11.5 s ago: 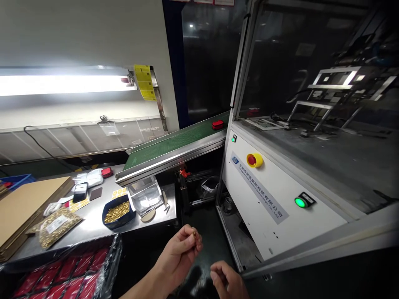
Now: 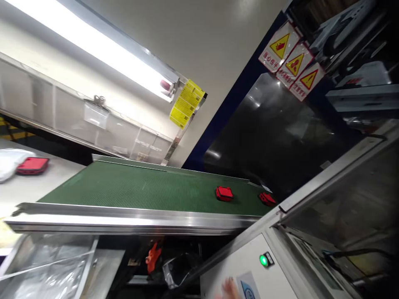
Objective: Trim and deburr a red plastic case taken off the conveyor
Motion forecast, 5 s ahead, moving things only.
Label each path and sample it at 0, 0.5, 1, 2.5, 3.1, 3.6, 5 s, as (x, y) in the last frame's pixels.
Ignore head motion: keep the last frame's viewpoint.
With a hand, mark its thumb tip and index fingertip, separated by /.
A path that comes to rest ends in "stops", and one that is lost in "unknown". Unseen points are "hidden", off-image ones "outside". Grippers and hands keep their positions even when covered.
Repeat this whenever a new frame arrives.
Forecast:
red and black plastic case: (224, 194) (202, 198) (167, 206) hidden hidden hidden hidden

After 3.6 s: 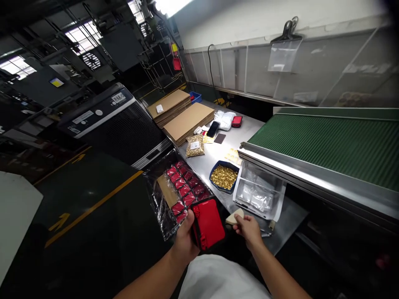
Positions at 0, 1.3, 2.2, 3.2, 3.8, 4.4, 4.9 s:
red and black plastic case: (208, 223) (202, 212) hidden (194, 206) (191, 202) (192, 206) (197, 214)
round beige pad: (234, 218) (223, 214) (225, 224) (248, 213) hidden hidden hidden
left hand: (191, 209)/(211, 207) (196, 192)/(214, 197) unknown
right hand: (234, 211)/(238, 215) (212, 212)/(210, 204) (215, 221)/(211, 211) (245, 214)/(244, 215) (228, 203)/(227, 204) (203, 210)/(208, 197) (216, 206)/(214, 204)

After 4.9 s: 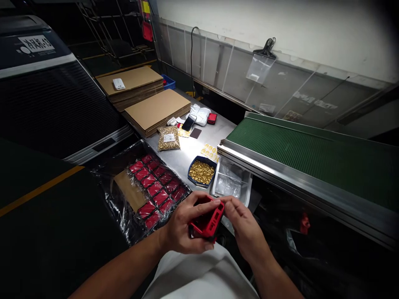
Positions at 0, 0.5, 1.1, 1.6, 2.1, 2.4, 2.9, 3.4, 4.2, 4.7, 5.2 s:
red and black plastic case: (208, 220) (206, 220) (209, 223) (207, 217) (208, 218) (210, 219) (214, 209) (217, 204) (218, 205) (218, 207) (221, 227)
metal nail clipper: hidden hidden hidden hidden (237, 220) (235, 218) (236, 215) (252, 218) (245, 220) (251, 217) (257, 217)
left hand: (213, 245)/(220, 201) (199, 215)/(214, 196) (197, 200)/(212, 199) (201, 197)/(211, 198) (204, 201)/(210, 204) (207, 203)/(214, 203) (222, 221)/(223, 193) (229, 221)/(226, 188) (230, 221)/(227, 189) (231, 225)/(227, 190) (215, 247)/(236, 203)
right hand: (224, 207)/(216, 204) (235, 204)/(233, 206) (235, 210)/(233, 214) (234, 212)/(233, 208) (235, 221)/(236, 225) (234, 221)/(237, 222) (236, 217)/(235, 217) (249, 227)/(256, 212) (244, 231)/(250, 217) (249, 229)/(253, 216) (263, 222)/(263, 212)

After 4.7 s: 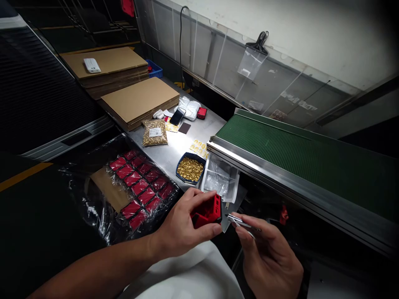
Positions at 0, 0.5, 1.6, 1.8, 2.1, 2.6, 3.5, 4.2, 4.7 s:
red and black plastic case: (208, 212) (210, 233) (211, 240) (211, 241) (211, 241) (209, 240) (213, 237) (212, 239) (211, 244)
metal nail clipper: (241, 222) (247, 221) (253, 232) (248, 234) (246, 235) (251, 234) (261, 228) (251, 230) (250, 231)
left hand: (221, 230)/(217, 192) (203, 253)/(227, 208) (198, 264)/(233, 216) (196, 265)/(232, 217) (195, 262)/(230, 218) (194, 263)/(229, 218) (199, 259)/(232, 214) (205, 261)/(231, 215) (205, 264)/(229, 219)
right hand: (238, 233)/(244, 221) (252, 227)/(253, 215) (257, 240)/(257, 227) (254, 245)/(254, 229) (252, 247)/(251, 230) (254, 246)/(254, 231) (261, 232)/(264, 222) (253, 234)/(255, 225) (255, 236)/(257, 228)

